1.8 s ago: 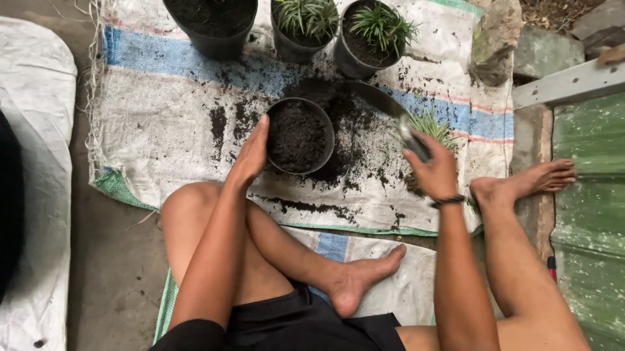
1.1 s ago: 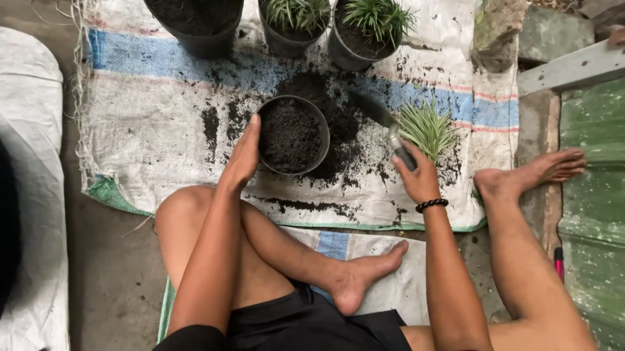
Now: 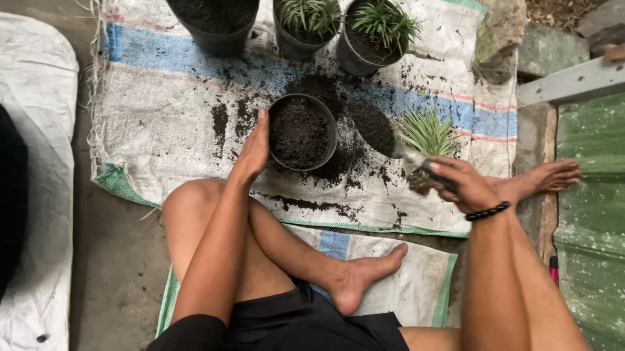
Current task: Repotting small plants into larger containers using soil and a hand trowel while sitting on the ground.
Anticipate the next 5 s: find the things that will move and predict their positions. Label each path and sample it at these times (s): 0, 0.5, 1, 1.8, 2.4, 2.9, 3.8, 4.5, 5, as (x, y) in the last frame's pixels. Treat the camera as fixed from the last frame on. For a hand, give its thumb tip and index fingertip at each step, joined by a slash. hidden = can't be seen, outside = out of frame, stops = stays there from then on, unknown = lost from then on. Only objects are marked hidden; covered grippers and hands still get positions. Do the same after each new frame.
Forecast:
black plastic pot of soil: (301, 133) (302, 133) (302, 133) (287, 121) (279, 107) (278, 107) (279, 110) (282, 118) (281, 118)
hand trowel: (398, 148) (347, 134) (352, 149) (358, 194) (361, 159) (359, 149) (407, 102) (333, 147) (357, 147)
left hand: (263, 109)/(267, 113) (267, 106)/(272, 114) (270, 107)/(272, 117) (266, 94)/(259, 107) (255, 91)/(246, 95) (255, 90)/(247, 93) (256, 88)/(245, 94) (252, 107)/(257, 95) (255, 98)/(249, 98)
right hand: (474, 160)/(472, 159) (386, 146)/(378, 139) (392, 174)/(380, 165) (381, 192)/(379, 196) (379, 165)/(377, 161) (381, 162)/(378, 160) (415, 129)/(421, 128) (483, 158)/(561, 162) (369, 162)/(370, 160)

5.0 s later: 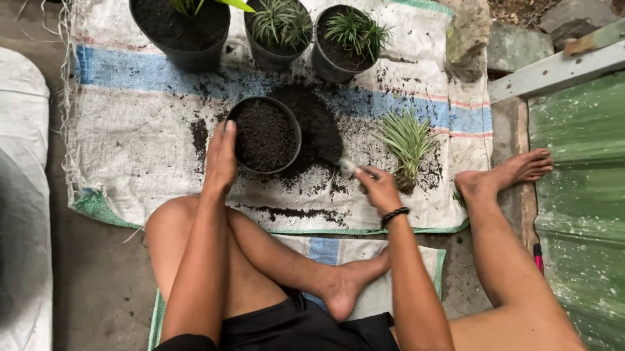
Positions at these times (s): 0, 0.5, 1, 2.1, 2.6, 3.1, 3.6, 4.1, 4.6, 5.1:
black plastic pot of soil: (264, 135) (266, 133) (260, 137) (251, 137) (256, 139) (277, 160) (330, 177) (337, 183) stops
hand trowel: (340, 159) (371, 146) (307, 154) (343, 159) (364, 171) (380, 180) stops
left hand: (235, 117)/(230, 116) (234, 114)/(236, 115) (226, 112)/(231, 116) (214, 124)/(214, 123) (215, 130)/(216, 121) (237, 146)/(236, 133) (311, 166)/(298, 155) (319, 182)/(328, 154) (326, 190)/(321, 148) (335, 199)/(338, 174)
right hand: (355, 171)/(356, 169) (398, 155)/(394, 153) (341, 137)/(341, 130) (358, 153)/(353, 149) (367, 154)/(363, 154) (369, 160)/(375, 152) (371, 165)/(360, 164) (324, 189)/(329, 158) (319, 180)/(323, 148) (338, 177)/(345, 150)

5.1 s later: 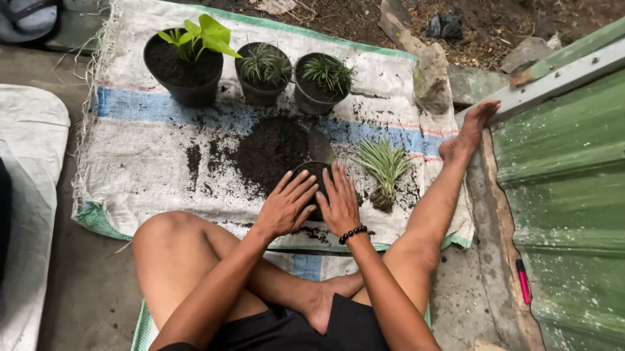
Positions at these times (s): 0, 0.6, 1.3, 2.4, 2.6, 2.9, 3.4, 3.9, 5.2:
left hand: (317, 208)/(319, 187) (310, 192)/(301, 158) (314, 186)/(304, 165) (314, 187)/(304, 166) (313, 192)/(303, 167) (313, 194)/(301, 165) (314, 194)/(302, 164) (312, 195)/(303, 168) (297, 183)/(303, 164)

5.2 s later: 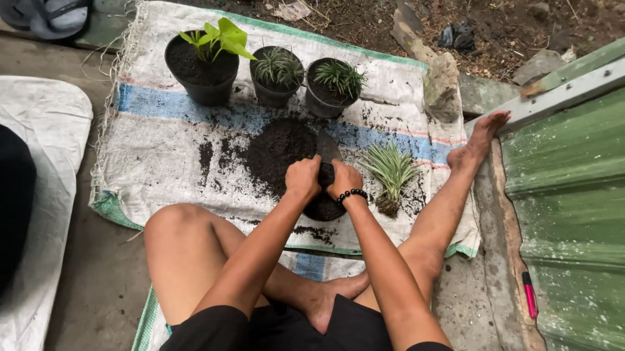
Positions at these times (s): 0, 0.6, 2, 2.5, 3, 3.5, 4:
left hand: (308, 179)/(315, 160) (306, 217)/(316, 194) (310, 182)/(319, 158) (315, 183)/(321, 151) (306, 206)/(311, 193) (315, 221)/(318, 194) (311, 181)/(319, 155)
right hand: (333, 181)/(334, 169) (329, 225)/(324, 195) (328, 188)/(337, 171) (329, 184)/(338, 159) (321, 217)/(320, 194) (333, 215)/(329, 191) (328, 184)/(333, 165)

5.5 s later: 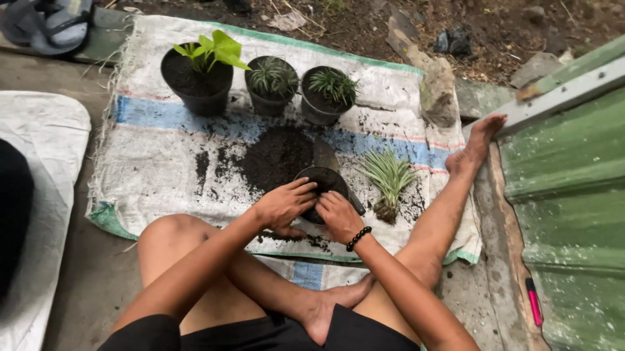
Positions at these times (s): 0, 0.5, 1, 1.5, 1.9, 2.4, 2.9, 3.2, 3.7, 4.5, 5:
left hand: (300, 231)/(312, 200) (302, 211)/(306, 205) (317, 193)/(308, 154) (310, 190)/(307, 169) (307, 188)/(312, 168) (316, 198)/(319, 170) (299, 211)/(306, 203) (300, 208)/(305, 203) (299, 216)/(315, 170) (303, 187)/(309, 169) (293, 181)/(293, 165)
right hand: (319, 227)/(319, 205) (325, 221)/(322, 208) (321, 196)/(332, 164) (322, 193)/(331, 179) (323, 194)/(330, 179) (331, 196)/(335, 169) (326, 214)/(321, 204) (325, 220)/(322, 208) (327, 199)/(333, 169) (323, 195)/(331, 180) (401, 182)/(411, 176)

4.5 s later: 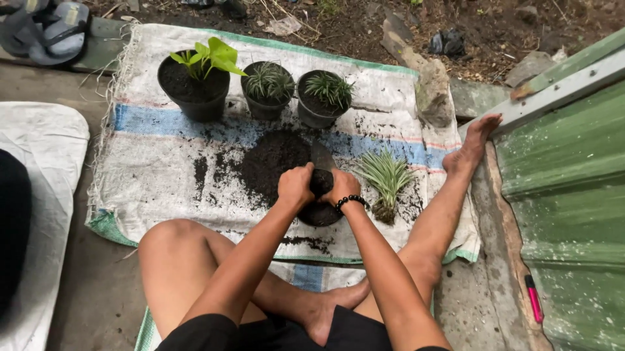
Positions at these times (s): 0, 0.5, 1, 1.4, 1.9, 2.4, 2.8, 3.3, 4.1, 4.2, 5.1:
striped spider plant with root ball: (386, 182) (386, 182) (383, 176) (414, 173) (340, 173) (339, 181) (331, 190) (328, 187) stops
left hand: (302, 190)/(309, 172) (292, 185)/(292, 168) (290, 191)/(290, 178) (288, 190)/(286, 176) (305, 207)/(299, 176) (318, 227)/(315, 182) (319, 229)/(325, 188) (311, 231)/(315, 196) (313, 222)/(315, 184) (306, 219)/(306, 184) (305, 231)/(298, 189)
right hand: (322, 197)/(331, 182) (400, 183)/(410, 177) (373, 195)/(390, 191) (400, 186)/(422, 185) (325, 187)/(341, 181) (326, 200)/(327, 216) (324, 201)/(326, 210) (326, 203)/(330, 202) (332, 206)/(341, 191) (339, 213)/(349, 197) (329, 223)/(337, 211)

